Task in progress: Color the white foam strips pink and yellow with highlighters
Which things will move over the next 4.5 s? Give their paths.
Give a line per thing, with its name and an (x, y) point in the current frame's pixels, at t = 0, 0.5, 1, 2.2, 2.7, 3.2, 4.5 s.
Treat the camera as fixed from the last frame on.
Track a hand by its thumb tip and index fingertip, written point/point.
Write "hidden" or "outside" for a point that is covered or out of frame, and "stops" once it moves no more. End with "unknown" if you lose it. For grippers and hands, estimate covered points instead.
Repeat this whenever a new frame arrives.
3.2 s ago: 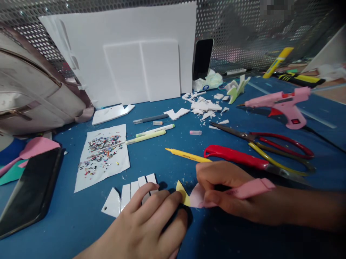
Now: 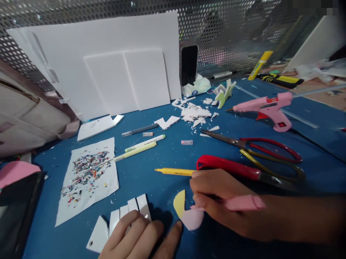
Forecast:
pink highlighter: (230, 205) (233, 202) (255, 232) (250, 202) (252, 211) (244, 203) (241, 203)
white foam strip: (144, 207) (144, 207) (146, 217) (150, 230) (150, 230) (150, 230) outside
right hand: (194, 195)/(217, 208) (197, 197)/(215, 210) (209, 230)/(211, 234) (208, 183)/(205, 186) (214, 190)/(207, 192) (205, 185)/(202, 188) (205, 188)/(200, 191)

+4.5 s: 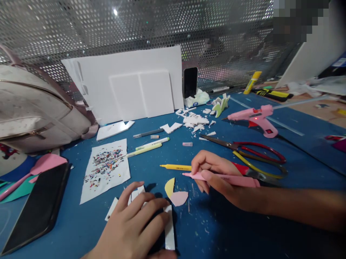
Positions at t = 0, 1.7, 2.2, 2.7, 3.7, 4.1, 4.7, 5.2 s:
pink highlighter: (223, 179) (215, 211) (214, 211) (213, 211) (216, 215) (219, 217) (215, 210) (216, 211)
white foam strip: (169, 227) hidden hidden (176, 220) (177, 225) stops
right hand: (197, 170)/(195, 174) (191, 211)/(205, 218) unknown

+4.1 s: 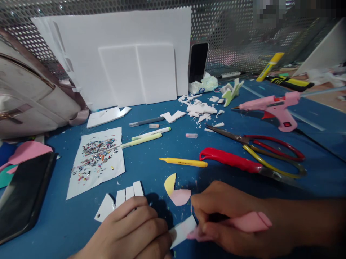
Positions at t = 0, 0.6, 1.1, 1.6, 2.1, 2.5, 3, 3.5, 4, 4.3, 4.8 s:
pink highlighter: (232, 226) (227, 218) (228, 218) (235, 225) (233, 216) (234, 218) (228, 210) (234, 215) (236, 217) (232, 209) (231, 208)
left hand: (172, 246)/(175, 236) (175, 243)/(177, 233) (173, 245)/(175, 235) outside/(178, 237) (174, 239)/(177, 230) (174, 241)/(176, 233) (171, 242)/(174, 234) (173, 245)/(175, 235) (174, 248)/(175, 236) (173, 246)/(175, 236) (173, 245)/(175, 235)
right hand: (198, 233)/(214, 237) (196, 231)/(211, 235) (198, 229)/(216, 234) (197, 226)/(219, 233) (198, 220)/(218, 229) (198, 226)/(218, 231) (198, 217)/(219, 226) (197, 218)/(219, 227) (200, 212)/(222, 228) (199, 206)/(219, 222) (196, 204)/(220, 218)

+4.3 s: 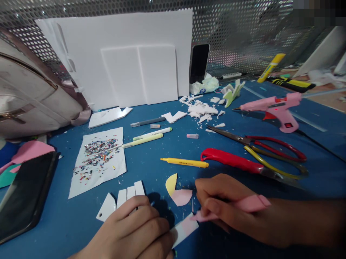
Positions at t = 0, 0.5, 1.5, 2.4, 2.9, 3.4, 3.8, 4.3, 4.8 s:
pink highlighter: (234, 209) (232, 208) (238, 213) (249, 209) (246, 220) (247, 224) (242, 215) (240, 217) (237, 215)
left hand: (175, 245)/(177, 235) (174, 244)/(177, 235) (161, 238)/(178, 227) (168, 235)/(183, 229) (175, 231)/(177, 234) (174, 228)/(177, 229) (174, 231)/(178, 233) (174, 232)/(178, 234) (176, 228)/(177, 232)
right hand: (200, 206)/(221, 222) (198, 204)/(221, 218) (206, 213)/(224, 223) (206, 204)/(213, 217) (201, 220)/(224, 224) (201, 221)/(223, 230) (199, 215)/(221, 223) (196, 222)/(216, 224) (195, 225)/(212, 225)

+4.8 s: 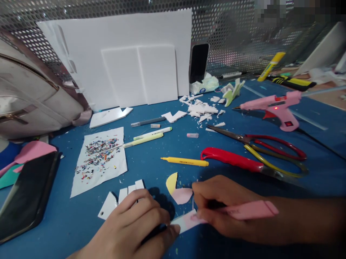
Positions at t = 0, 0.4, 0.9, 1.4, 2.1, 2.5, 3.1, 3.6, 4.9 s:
pink highlighter: (237, 212) (238, 220) (241, 208) (248, 218) (246, 211) (248, 219) (247, 210) (247, 214) (239, 204)
white foam strip: (183, 223) (183, 223) (183, 223) (185, 228) (185, 225) (185, 224) (185, 225) (185, 225) (184, 231)
left hand: (176, 225)/(178, 230) (175, 224)/(177, 229) (173, 227)/(179, 229) (174, 227)/(179, 227) (169, 231)/(179, 231) (172, 233)/(180, 232) stops
right hand: (195, 222)/(212, 223) (195, 226)/(214, 224) (198, 207)/(219, 216) (204, 219)/(226, 228) (201, 206)/(221, 217) (201, 212)/(222, 223) (201, 208)/(220, 220) (201, 210)/(216, 222) (212, 209)/(193, 194)

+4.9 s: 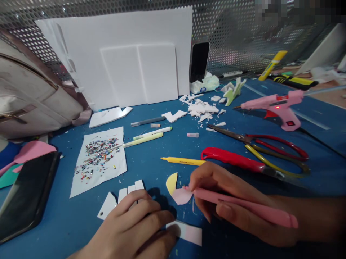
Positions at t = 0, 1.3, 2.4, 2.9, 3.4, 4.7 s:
pink highlighter: (241, 205) (230, 213) (228, 212) (227, 211) (229, 211) (228, 204)
white foam strip: (184, 232) (182, 222) (180, 219) stops
left hand: (171, 235)/(182, 229) (177, 228)/(174, 233) (175, 227)/(175, 232) (172, 230)/(175, 232) (173, 228)/(175, 233) (172, 228)/(173, 234)
right hand: (213, 210)/(193, 194) (198, 214)/(216, 220) (195, 223)/(209, 219) (194, 221)/(209, 219) (193, 222)/(212, 220) (192, 209)/(212, 214)

